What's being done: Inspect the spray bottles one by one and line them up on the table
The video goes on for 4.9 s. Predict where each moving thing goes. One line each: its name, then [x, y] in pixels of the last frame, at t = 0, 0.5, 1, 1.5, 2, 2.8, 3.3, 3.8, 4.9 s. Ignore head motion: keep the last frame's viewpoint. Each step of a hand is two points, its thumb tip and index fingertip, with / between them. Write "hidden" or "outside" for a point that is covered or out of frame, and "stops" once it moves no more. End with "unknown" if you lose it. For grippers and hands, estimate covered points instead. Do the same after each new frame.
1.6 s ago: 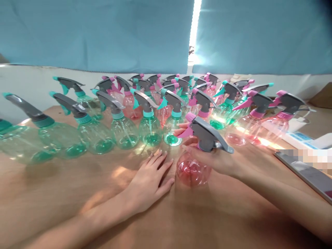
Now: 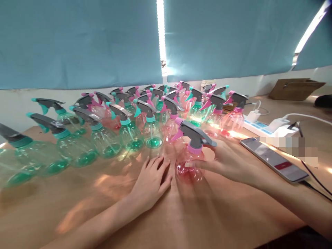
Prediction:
pink spray bottle: hidden [199, 130] [195, 122] [194, 120] [194, 118] stops
pink spray bottle: [214, 118] [214, 118] [214, 118] [214, 118] [214, 119] [223, 143] [180, 167] [166, 171] [179, 152]
left hand: [170, 174]/[171, 164] [184, 166]/[184, 155] [190, 162]/[189, 152] [192, 161]/[192, 150] [208, 160]/[207, 149] [218, 168]/[205, 135] unknown

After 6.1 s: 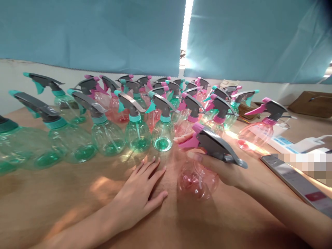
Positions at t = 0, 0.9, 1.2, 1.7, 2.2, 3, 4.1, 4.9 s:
right hand: [188, 154]/[179, 139] [189, 153]/[189, 153] [186, 151]/[207, 158] [188, 153]/[181, 144] [193, 158]/[183, 157] [198, 166]/[186, 161] [201, 165]/[207, 164] [194, 164]/[179, 143]

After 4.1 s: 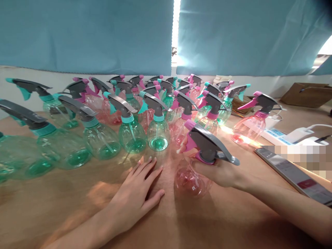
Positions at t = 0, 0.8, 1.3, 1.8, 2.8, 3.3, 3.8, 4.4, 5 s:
right hand: [195, 163]/[200, 162] [188, 163]/[172, 143] [186, 162]/[171, 139] [188, 163]/[173, 143] [196, 163]/[197, 162] [193, 165]/[194, 159] [191, 162]/[189, 157] [192, 164]/[179, 153] [195, 165]/[198, 159]

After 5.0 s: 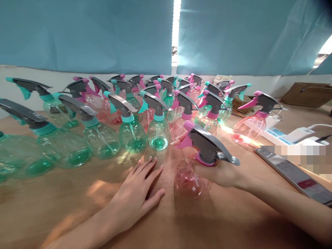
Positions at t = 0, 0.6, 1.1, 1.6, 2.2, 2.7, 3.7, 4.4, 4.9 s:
pink spray bottle: [196, 165] [197, 167] [204, 171] [243, 161] [234, 125] [230, 119] stops
pink spray bottle: [252, 121] [252, 121] [252, 121] [252, 121] [252, 121] [252, 121] [258, 116] [282, 139] [199, 164]
left hand: [162, 190]/[163, 167] [162, 189]/[162, 168] [163, 188]/[162, 166] [191, 188]/[188, 168] [227, 177]/[224, 159] [231, 172]/[227, 155] [235, 166]/[236, 155] [229, 173]/[234, 164] [167, 183]/[173, 172]
right hand: [195, 165]/[199, 159] [194, 165]/[203, 169] [191, 177]/[186, 151] [246, 165]/[241, 149] [233, 122]/[235, 116] [228, 117]/[231, 111] [254, 110]/[258, 105] [284, 129]/[281, 120] [198, 162]/[201, 151]

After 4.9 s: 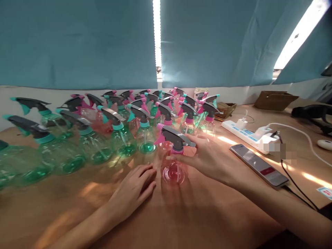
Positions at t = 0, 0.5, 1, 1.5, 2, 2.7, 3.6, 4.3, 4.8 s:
pink spray bottle: [174, 159] [160, 167] [157, 163] [160, 160] stops
left hand: [153, 181]/[159, 171] [145, 185]/[151, 175] [145, 186]/[150, 175] [145, 185]/[148, 172] stops
right hand: [171, 156]/[174, 148] [147, 161]/[150, 146] [146, 152]/[153, 153] [153, 148]/[165, 151] [153, 148]/[154, 145] [153, 148]/[151, 145] [153, 148]/[159, 150] [153, 149]/[167, 151] [152, 151]/[152, 146]

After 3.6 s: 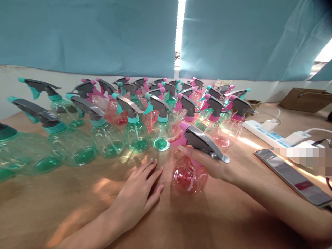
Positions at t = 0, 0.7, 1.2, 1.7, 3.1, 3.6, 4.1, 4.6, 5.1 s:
right hand: [179, 148]/[188, 152] [181, 149]/[199, 154] [179, 152]/[178, 146] [182, 147]/[172, 144] [179, 149]/[196, 152] [180, 147]/[189, 152] [180, 151]/[180, 147] [179, 154]/[184, 150] [180, 150]/[202, 153]

